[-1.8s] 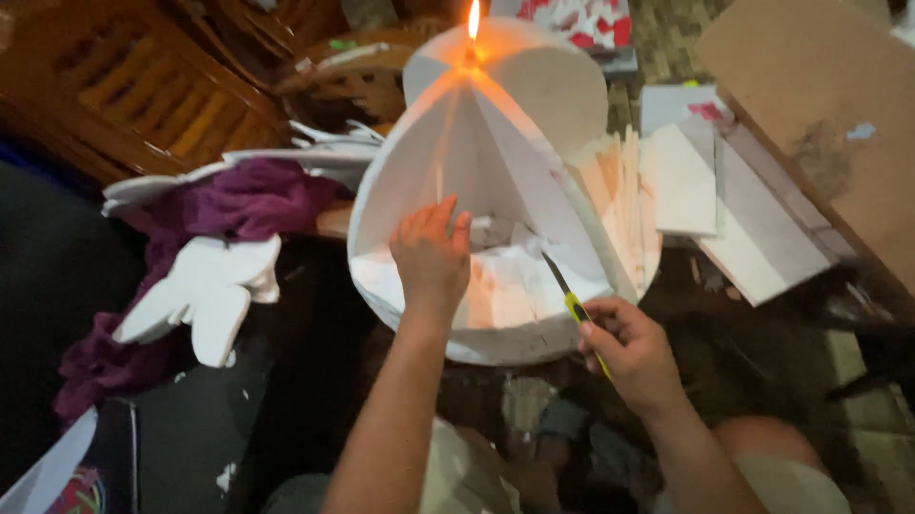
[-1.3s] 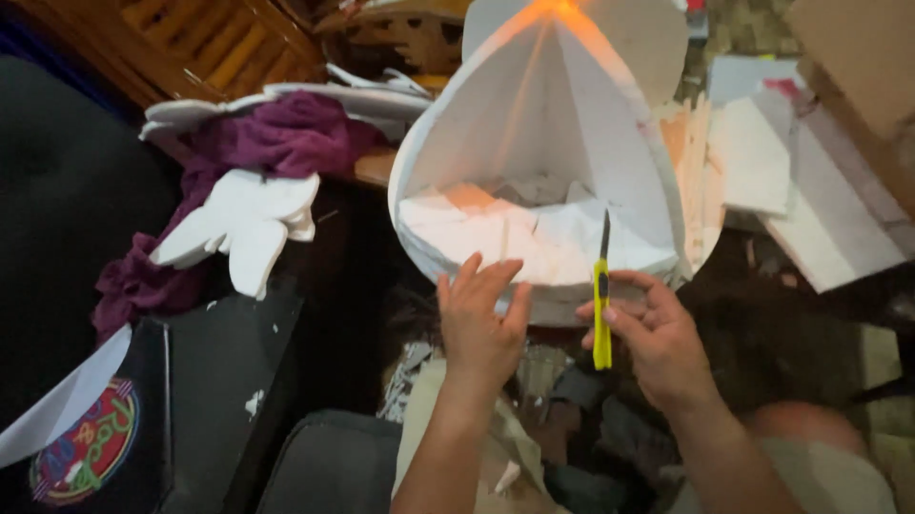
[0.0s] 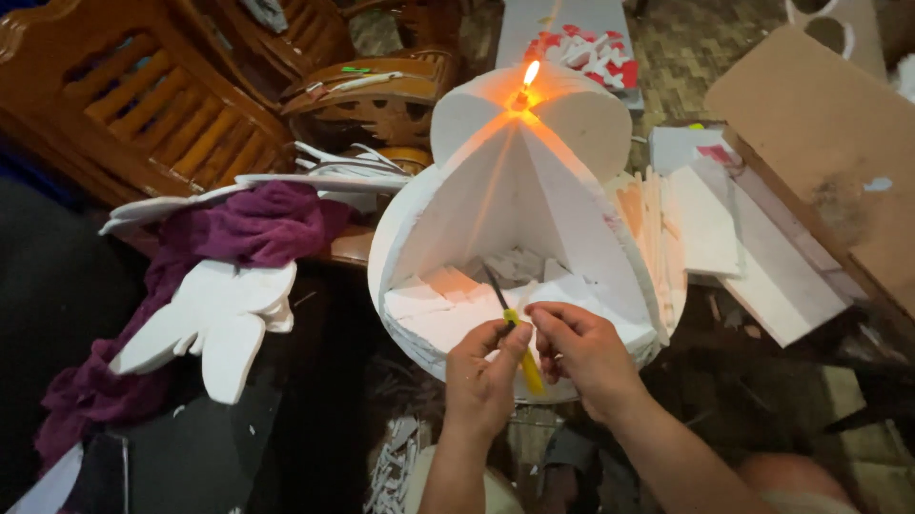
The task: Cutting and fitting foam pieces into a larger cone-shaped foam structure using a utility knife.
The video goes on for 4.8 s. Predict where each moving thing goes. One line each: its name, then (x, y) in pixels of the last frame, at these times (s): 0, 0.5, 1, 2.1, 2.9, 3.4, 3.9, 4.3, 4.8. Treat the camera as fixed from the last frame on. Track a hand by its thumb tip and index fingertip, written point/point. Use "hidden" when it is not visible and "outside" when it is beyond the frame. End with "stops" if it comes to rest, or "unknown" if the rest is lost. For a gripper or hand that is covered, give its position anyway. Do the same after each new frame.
yellow utility knife: (515, 328) (426, 298) (426, 280) (405, 292) (405, 292) (405, 292) (404, 286) (437, 301) (592, 348)
thin wooden stick: hidden (677, 293) (718, 278) (708, 247) (685, 277) (683, 269) (687, 275) (714, 272) (615, 325)
left hand: (525, 329)/(528, 343) (425, 315)/(414, 317) (414, 293)/(407, 296) (512, 348)/(503, 324) (575, 374)/(556, 341) (535, 360)/(525, 324) (389, 309)/(372, 296) (437, 330)/(424, 327) (622, 388)/(607, 382)
right hand: (541, 317)/(527, 317) (668, 300)/(667, 302) (750, 286)/(730, 278) (686, 287)/(696, 263) (642, 307)/(655, 290) (646, 308)/(651, 290) (647, 313)/(656, 293) (668, 314)/(673, 295) (607, 362)/(596, 354)

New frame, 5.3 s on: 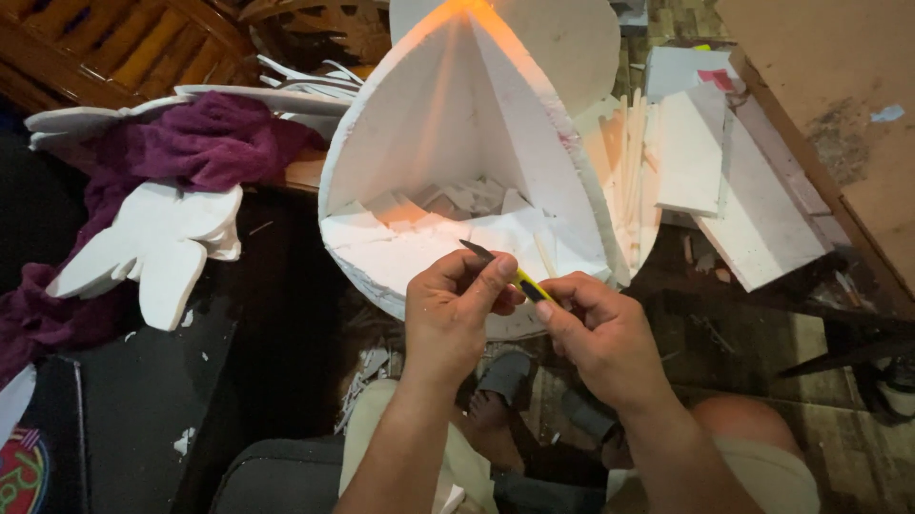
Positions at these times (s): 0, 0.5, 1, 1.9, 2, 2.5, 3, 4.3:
yellow utility knife: (526, 286) (529, 292) (539, 305) (542, 314) (529, 309) (513, 304) (529, 320) (569, 245)
thin wooden stick: (546, 260) (540, 270) (527, 273) (504, 278) (513, 276) (515, 277) (515, 283) (782, 191)
left hand: (512, 257)/(512, 265) (521, 265)/(521, 283) (533, 283)/(530, 301) (531, 300)/(523, 324) (518, 291)/(515, 312) (540, 319)/(512, 299) (545, 325)/(535, 322) (560, 220)/(541, 224)
right hand: (540, 304)/(533, 300) (545, 305)/(537, 306) (553, 320)/(530, 330) (554, 328)/(542, 344) (543, 326)/(536, 341) (535, 321)/(511, 323) (546, 332)/(541, 351) (752, 225)/(739, 211)

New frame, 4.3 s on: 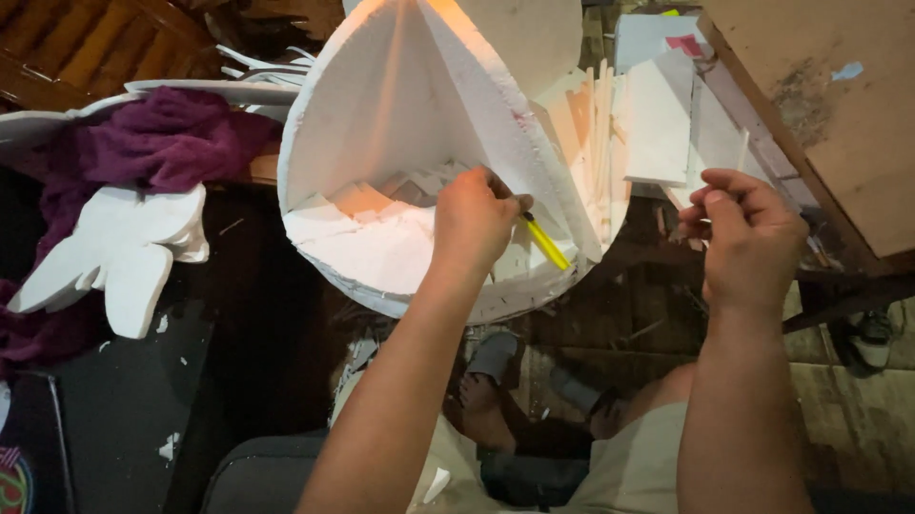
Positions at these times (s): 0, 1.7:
yellow utility knife: (532, 226) (508, 231)
left hand: (525, 200)/(506, 205) (334, 286)/(310, 259)
right hand: (714, 193)/(701, 180) (791, 307)/(809, 280)

